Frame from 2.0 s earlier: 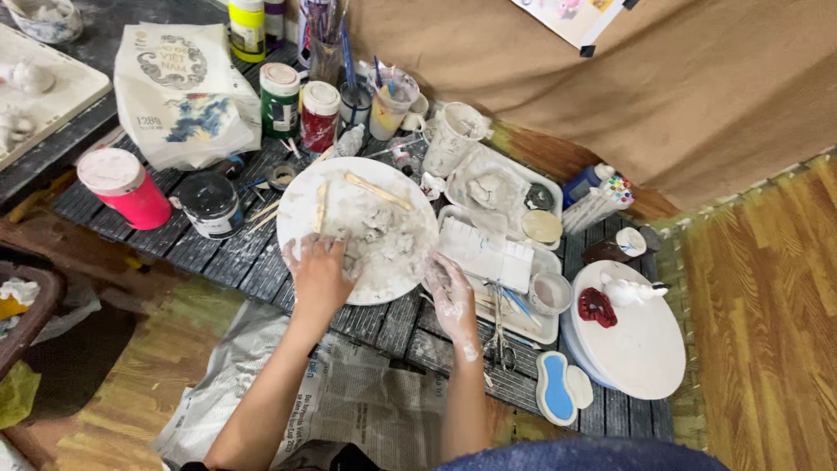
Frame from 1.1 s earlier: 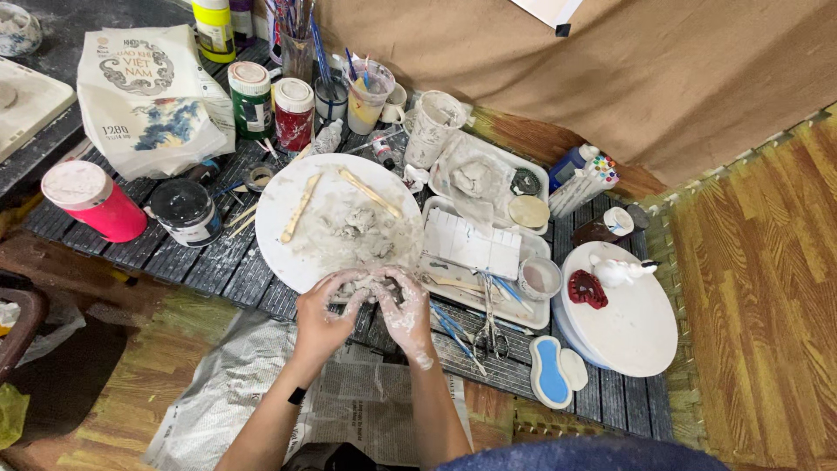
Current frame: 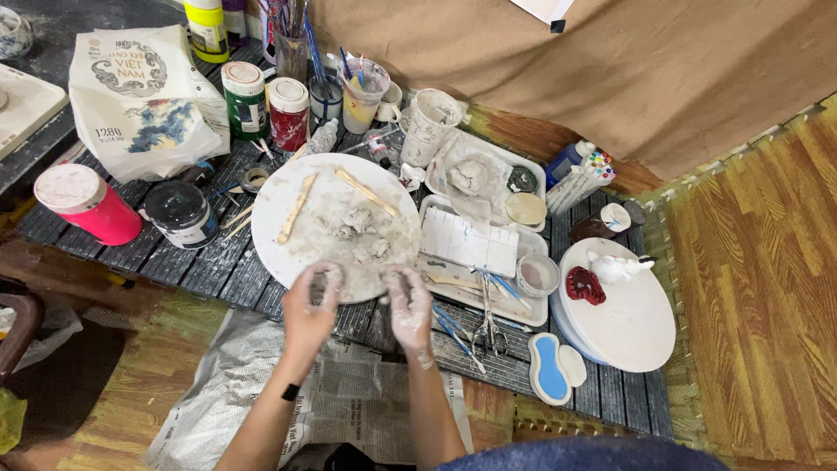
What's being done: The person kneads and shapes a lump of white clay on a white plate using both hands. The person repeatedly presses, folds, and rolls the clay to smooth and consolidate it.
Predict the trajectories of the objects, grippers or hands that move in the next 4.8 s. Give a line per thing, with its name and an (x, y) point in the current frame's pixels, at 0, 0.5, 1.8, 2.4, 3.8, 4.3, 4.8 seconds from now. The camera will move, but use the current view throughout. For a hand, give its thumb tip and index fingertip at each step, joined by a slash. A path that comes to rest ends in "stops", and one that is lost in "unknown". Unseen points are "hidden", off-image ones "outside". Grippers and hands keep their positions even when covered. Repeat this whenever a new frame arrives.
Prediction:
lump of white clay: (319, 285) (307, 283) (302, 282) (300, 282) (303, 282) (348, 290) (341, 293)
left hand: (339, 279)/(335, 267) (326, 277)/(317, 265) (322, 275)/(311, 263) (319, 276)/(310, 264) (323, 278)/(313, 264) (353, 295)/(346, 274) (359, 295)/(336, 292)
right hand: (391, 282)/(387, 268) (371, 259)/(387, 239) (373, 235)/(378, 223) (386, 260)/(385, 249) (373, 270)/(367, 243) (364, 287)/(362, 269) (365, 287)/(361, 278)

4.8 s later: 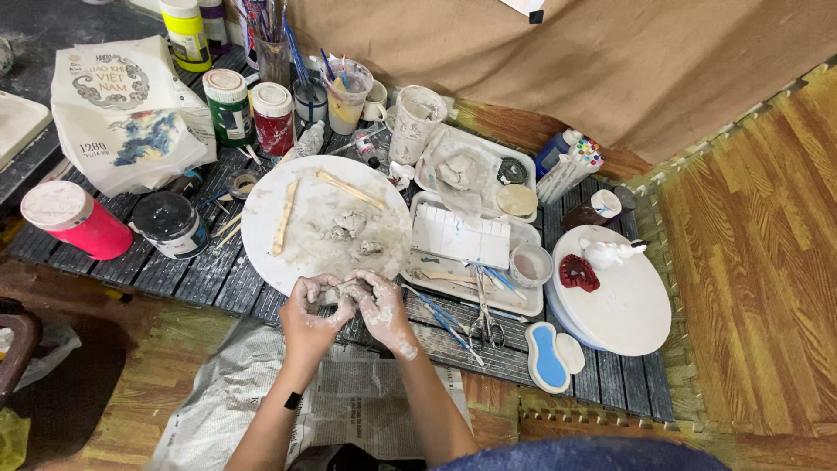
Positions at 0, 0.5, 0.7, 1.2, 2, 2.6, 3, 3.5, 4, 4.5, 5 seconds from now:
lump of white clay: (330, 296) (319, 292) (300, 290) (284, 288) (277, 290) (285, 291) (306, 298) (351, 305) (353, 306) (348, 297) (359, 300)
left hand: (348, 297)/(324, 295) (342, 290)/(317, 286) (320, 284)/(303, 280) (304, 279)/(292, 274) (292, 284)/(275, 271) (296, 285)/(279, 272) (327, 297)/(304, 277) (354, 315)/(344, 286) (357, 316)/(355, 297) (344, 305)/(343, 286) (351, 306)/(353, 292)
right hand: (354, 289)/(350, 280) (381, 271)/(364, 262) (378, 269)/(384, 235) (374, 261)/(375, 250) (375, 259)/(374, 246) (372, 255)/(371, 249) (362, 281)/(365, 250) (366, 305)/(367, 288) (369, 304)/(372, 290) (364, 307)/(370, 280) (371, 306)/(370, 296)

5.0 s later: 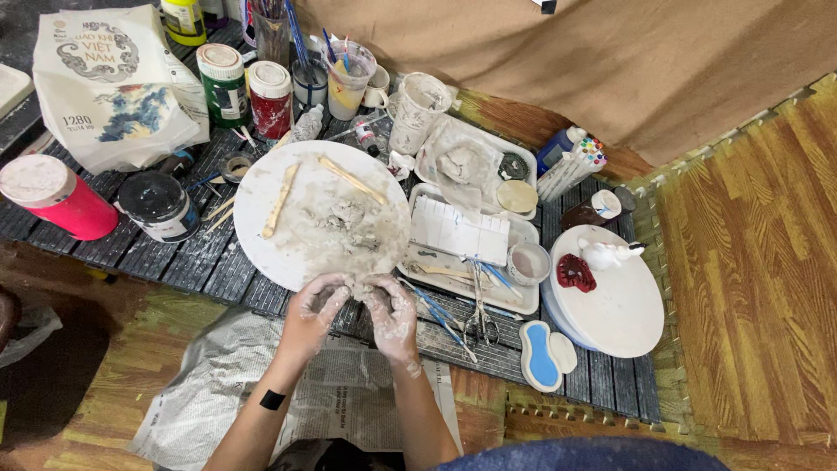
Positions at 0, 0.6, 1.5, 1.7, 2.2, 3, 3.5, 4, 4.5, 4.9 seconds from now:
lump of white clay: (353, 288) (363, 288) (339, 291) (337, 289) (336, 290) (353, 289) (347, 287) (344, 281) (339, 282) (348, 278)
left hand: (345, 294)/(347, 279) (347, 298)/(351, 279) (343, 292)/(341, 278) (337, 288)/(334, 278) (332, 288)/(332, 285) (347, 296)/(347, 277) (345, 291)/(342, 277) (342, 290)/(336, 272) (336, 288)/(329, 269) (340, 290)/(333, 266)
right hand: (365, 295)/(365, 284) (359, 296)/(368, 270) (352, 288)/(353, 271) (347, 288)/(346, 274) (340, 287)/(347, 285) (356, 291)/(358, 272) (360, 285)/(361, 271) (359, 271)/(353, 270) (357, 277)/(349, 261) (350, 288)/(357, 260)

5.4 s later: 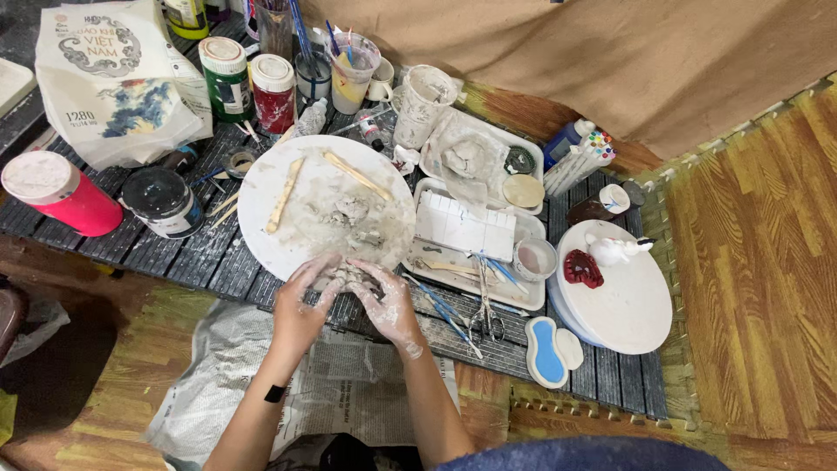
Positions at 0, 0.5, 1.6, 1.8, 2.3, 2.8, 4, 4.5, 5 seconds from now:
lump of white clay: (345, 277) (347, 281) (357, 255) (357, 259) (357, 260) (360, 259) (363, 266) (357, 269) (356, 268)
left hand: (340, 287)/(336, 258) (343, 285)/(338, 264) (352, 264)/(349, 243) (351, 262)/(347, 240) (350, 275)/(345, 239) (349, 277)/(347, 248) (350, 281)/(359, 246) (359, 272)/(356, 248) (357, 269)/(353, 250)
right hand: (353, 286)/(352, 259) (359, 283)/(358, 270) (371, 252)/(377, 229) (374, 261)/(375, 238) (372, 273)/(367, 246) (368, 269)/(367, 244) (368, 277)/(369, 250) (374, 276)/(369, 253) (370, 266)/(371, 253)

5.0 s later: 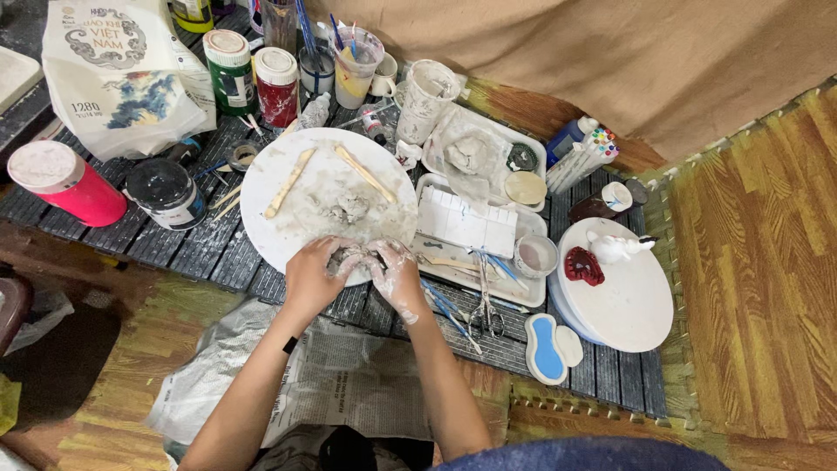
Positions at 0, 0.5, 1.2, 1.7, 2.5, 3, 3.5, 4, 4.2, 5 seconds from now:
lump of white clay: (356, 262) (356, 259) (364, 264) (374, 257) (371, 254) (376, 246) (374, 245) (376, 248) (383, 263) (375, 266)
left hand: (357, 262)/(353, 244) (347, 264)/(348, 244) (313, 242)/(311, 223) (323, 249)/(322, 232) (357, 270)/(364, 242) (352, 254)/(359, 243) (348, 251)/(366, 231) (342, 239)/(344, 215) (332, 236)/(336, 215) (331, 238)/(328, 215)
right hand: (370, 259)/(371, 247) (376, 263)/(382, 236) (345, 262)/(354, 248) (375, 267)/(382, 243) (370, 271)/(380, 234) (386, 264)/(379, 241) (377, 252)/(380, 230) (364, 247)/(366, 243) (364, 262)/(370, 247) (360, 278)/(367, 252)

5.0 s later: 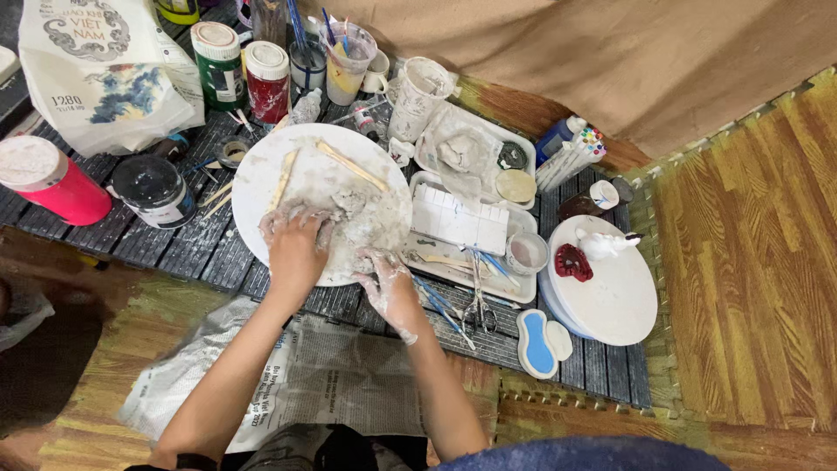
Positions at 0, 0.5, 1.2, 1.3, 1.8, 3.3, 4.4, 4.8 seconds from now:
lump of white clay: (370, 266) (378, 224) (348, 230) (349, 236) (342, 243) (350, 242) stops
small lump of white clay: (347, 203) (347, 203) (354, 223) (355, 232) (352, 242) (366, 240) (379, 234) (370, 231)
left hand: (326, 238)/(323, 214) (328, 229)/(327, 211) (337, 234)/(332, 206) (338, 233)/(333, 212) (336, 236)/(333, 219) (331, 241)/(332, 222) (332, 242)/(325, 213) (345, 253)/(345, 232)
right hand: (355, 278)/(362, 252) (377, 216)/(378, 189) (351, 236)/(358, 209) (348, 247)/(356, 219) (343, 257)/(351, 235) (360, 254)/(371, 231) (370, 251)/(384, 221) (358, 246)/(375, 220)

